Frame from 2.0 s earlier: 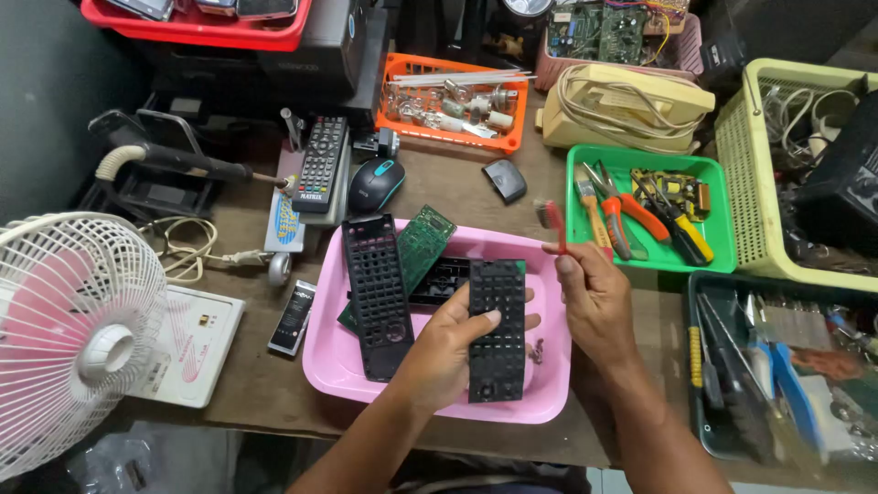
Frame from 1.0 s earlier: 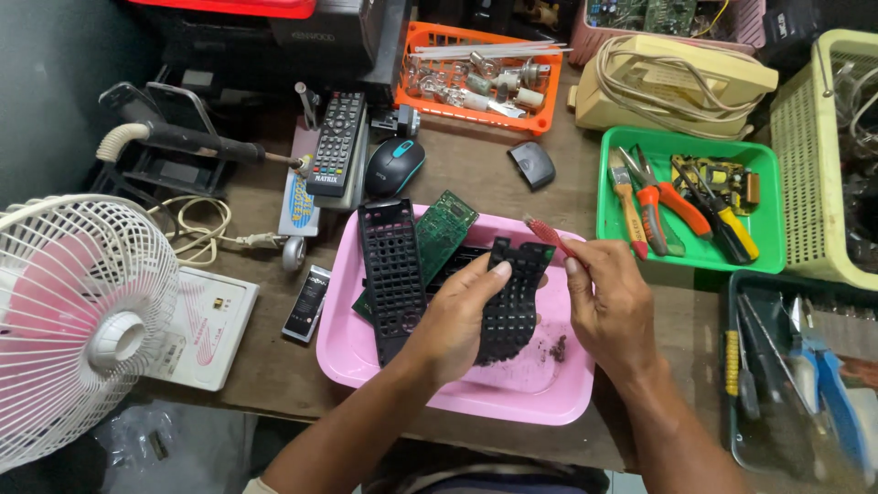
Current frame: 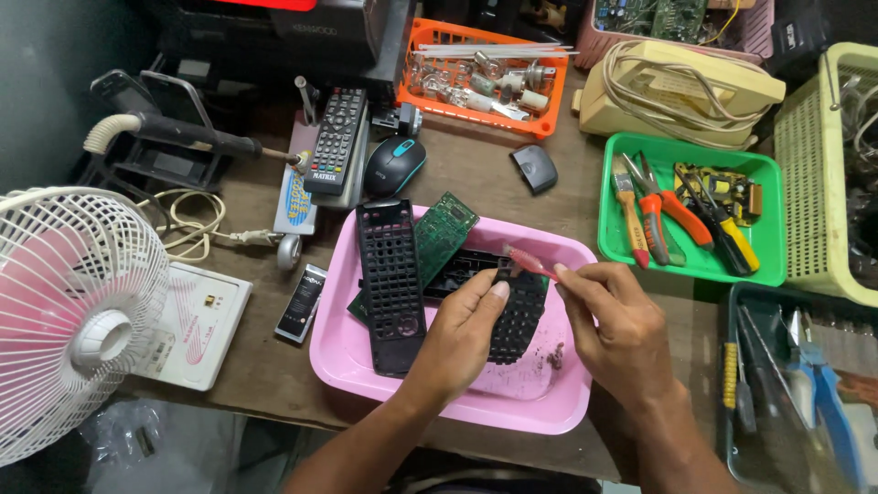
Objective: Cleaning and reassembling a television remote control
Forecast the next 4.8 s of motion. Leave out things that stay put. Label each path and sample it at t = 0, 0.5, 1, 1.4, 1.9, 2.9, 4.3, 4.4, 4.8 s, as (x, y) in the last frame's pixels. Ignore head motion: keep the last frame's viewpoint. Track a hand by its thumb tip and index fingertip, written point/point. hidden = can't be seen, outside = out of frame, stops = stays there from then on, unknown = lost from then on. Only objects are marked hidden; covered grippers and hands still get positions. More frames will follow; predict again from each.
black rubber keypad: (519, 313) (515, 317) (513, 320) (514, 322) (511, 322) (491, 310) (523, 344) (523, 338) (515, 333)
red toothbrush: (554, 276) (549, 288) (559, 274) (537, 296) (538, 303) (547, 284) (574, 269) (571, 272) (562, 269)
left hand: (506, 284)/(532, 283) (501, 288)/(516, 308) (500, 290)/(526, 283) (505, 286)/(526, 298) (501, 287)/(525, 281) (477, 282)/(507, 269) (528, 338)/(541, 323) (525, 334)/(536, 320) (515, 335)/(528, 322)
right hand: (563, 288)/(557, 266) (556, 301)/(552, 280) (566, 289)/(561, 268) (549, 309)/(540, 292) (553, 316)/(545, 305) (562, 296)/(553, 293) (551, 289)/(548, 283) (547, 290)/(545, 284) (573, 279)/(561, 276)

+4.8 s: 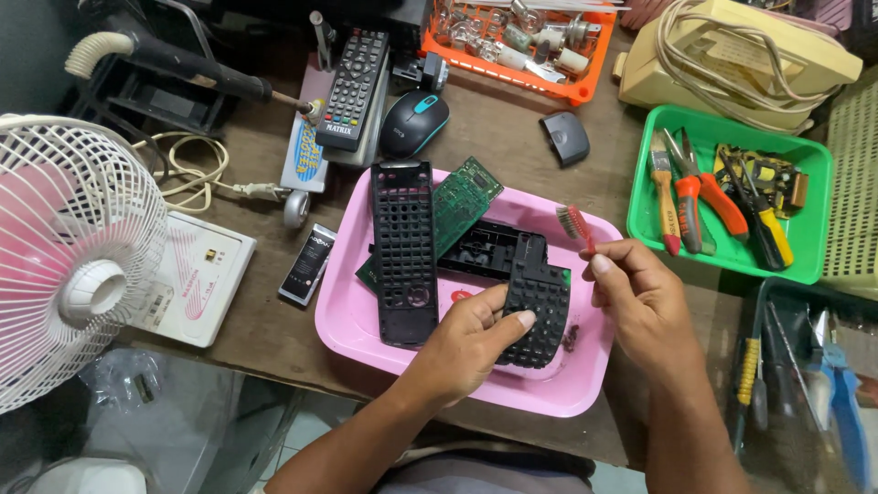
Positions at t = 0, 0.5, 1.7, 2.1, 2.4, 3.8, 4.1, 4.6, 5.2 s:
red toothbrush: (590, 248) (583, 255) (590, 310) (589, 318) (576, 324) (573, 308) (561, 318) (575, 296) (567, 302)
left hand: (537, 315)/(552, 303) (532, 312)/(549, 302) (510, 306)/(533, 300) (527, 313)/(548, 303) (518, 310)/(539, 314) (530, 309)/(548, 315) (531, 306)/(547, 316) (528, 300)/(536, 317) (532, 305)/(553, 296)
right hand: (601, 260)/(587, 256) (591, 262)/(582, 256) (607, 331)/(600, 309) (599, 336)/(594, 322) (588, 339)/(580, 330) (581, 325)/(581, 313) (572, 335)/(569, 323) (582, 312)/(580, 304) (574, 316)/(569, 305)

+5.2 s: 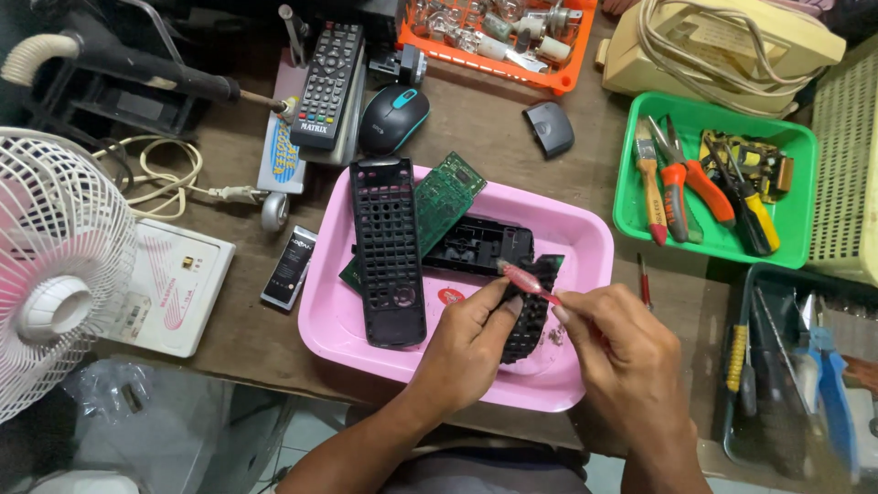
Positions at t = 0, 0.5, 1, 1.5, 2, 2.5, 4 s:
black rubber keypad: (530, 310) (526, 335) (527, 326) (534, 325) (531, 325) (517, 315) (512, 316)
red toothbrush: (551, 298) (580, 312) (573, 318) (570, 319) (565, 307) (638, 287) (587, 352)
left hand: (516, 302)/(538, 291) (517, 313)/(547, 301) (513, 315)/(541, 308) (518, 318)/(534, 277) (516, 318)/(548, 293) (510, 308)/(534, 294) (503, 291)/(525, 274)
right hand: (558, 312)/(553, 301) (596, 330)/(583, 310) (589, 336)/(579, 320) (593, 339)/(580, 320) (578, 325)/(577, 308) (650, 304)/(640, 290) (596, 366)/(584, 355)

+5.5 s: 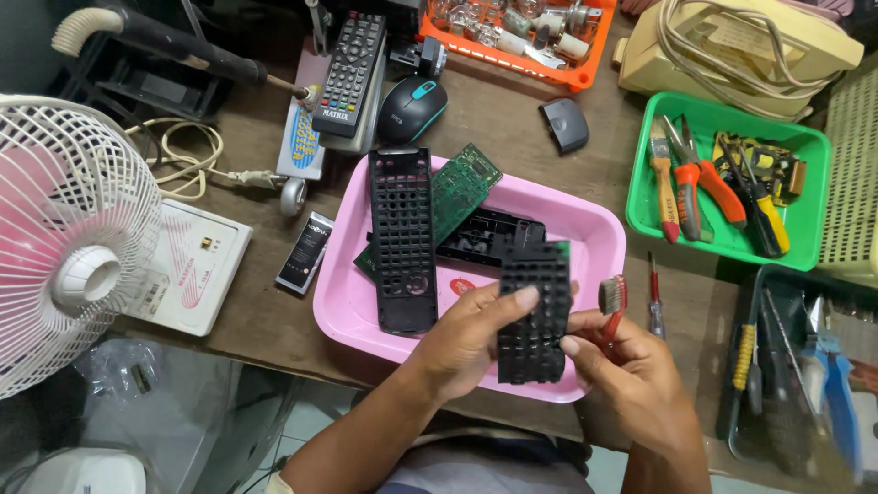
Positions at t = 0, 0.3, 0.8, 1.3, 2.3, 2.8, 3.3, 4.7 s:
black rubber keypad: (534, 313) (508, 295) (504, 302) (499, 301) (515, 303) (508, 296) (512, 297) (521, 298)
red toothbrush: (612, 324) (611, 311) (611, 308) (546, 332) (587, 312) (600, 323) (579, 303) (569, 302)
left hand: (534, 295)/(567, 294) (514, 278)/(560, 263) (476, 266)/(539, 276) (470, 274)/(545, 267) (496, 283)/(541, 251) (468, 277)/(548, 253) (479, 284)/(528, 238) (469, 268)/(510, 234)
right hand: (569, 346)/(558, 328) (599, 335)/(594, 309) (617, 340)/(612, 300) (559, 369)/(552, 332) (594, 345)/(592, 311) (605, 352)/(607, 320) (582, 338)/(584, 304) (574, 331)/(574, 296)

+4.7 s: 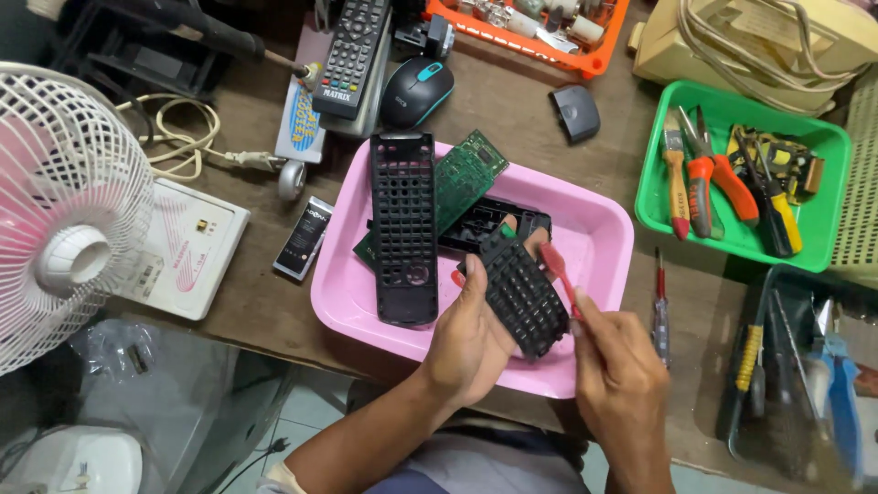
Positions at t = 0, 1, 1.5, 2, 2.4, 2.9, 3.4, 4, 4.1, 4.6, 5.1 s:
black rubber keypad: (523, 292) (516, 286) (502, 285) (504, 292) (505, 284) (496, 281) (498, 279) (505, 284) (510, 284) stops
red toothbrush: (572, 298) (613, 296) (589, 295) (558, 336) (543, 352) (564, 381) (569, 379) (593, 377) (581, 371) (556, 388) (638, 336)
left hand: (470, 260)/(514, 226) (446, 241)/(514, 223) (498, 264)/(534, 234) (482, 258)/(532, 241) (479, 251)/(528, 229) (466, 247)/(519, 228) (467, 240)/(522, 226) (474, 239)/(532, 230) (480, 241)/(537, 232) (482, 241)/(542, 232) (487, 247)/(548, 234)
right hand: (577, 327)/(578, 292) (578, 331)/(580, 306) (610, 333)/(588, 303) (571, 359)/(566, 338) (558, 382)/(554, 360) (581, 409)/(571, 383) (583, 406)/(577, 380) (611, 407)/(601, 382) (595, 396)/(587, 375) (572, 415)/(563, 392) (650, 363)/(647, 341)

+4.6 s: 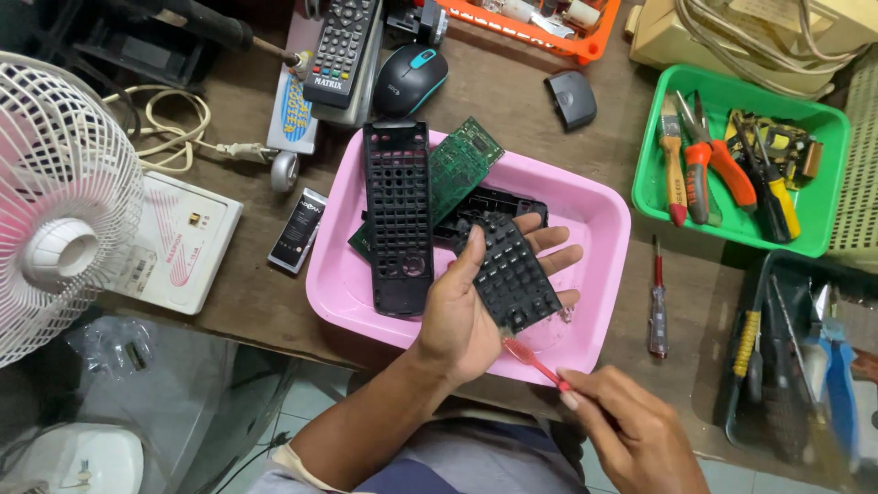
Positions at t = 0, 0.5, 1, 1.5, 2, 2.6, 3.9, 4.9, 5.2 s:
black rubber keypad: (509, 273) (511, 271) (569, 321) (617, 371) (722, 333) (688, 314) (637, 315) stops
red toothbrush: (553, 376) (635, 322) (671, 342) (755, 376) (789, 370) (834, 363) (581, 308) (620, 355) (620, 355)
black perforated remote front shell: (399, 218) (399, 218) (399, 218) (399, 218) (404, 220) (401, 223) (517, 286) (488, 285) (490, 285)
left hand: (477, 229)/(538, 219) (482, 234)/(544, 221) (559, 295)/(614, 276) (546, 423)/(513, 403) (401, 223)/(368, 196) (398, 222)/(366, 184) (481, 236)/(544, 254) (444, 231)/(529, 237) (446, 230)/(530, 233)
right hand: (570, 402)/(560, 379) (647, 349)/(644, 327) (612, 364)/(617, 359) (676, 408)/(679, 374) (816, 350)/(792, 349) (741, 352)/(754, 339) (556, 351)/(552, 305) (674, 234)/(688, 195) (691, 231)/(699, 202)

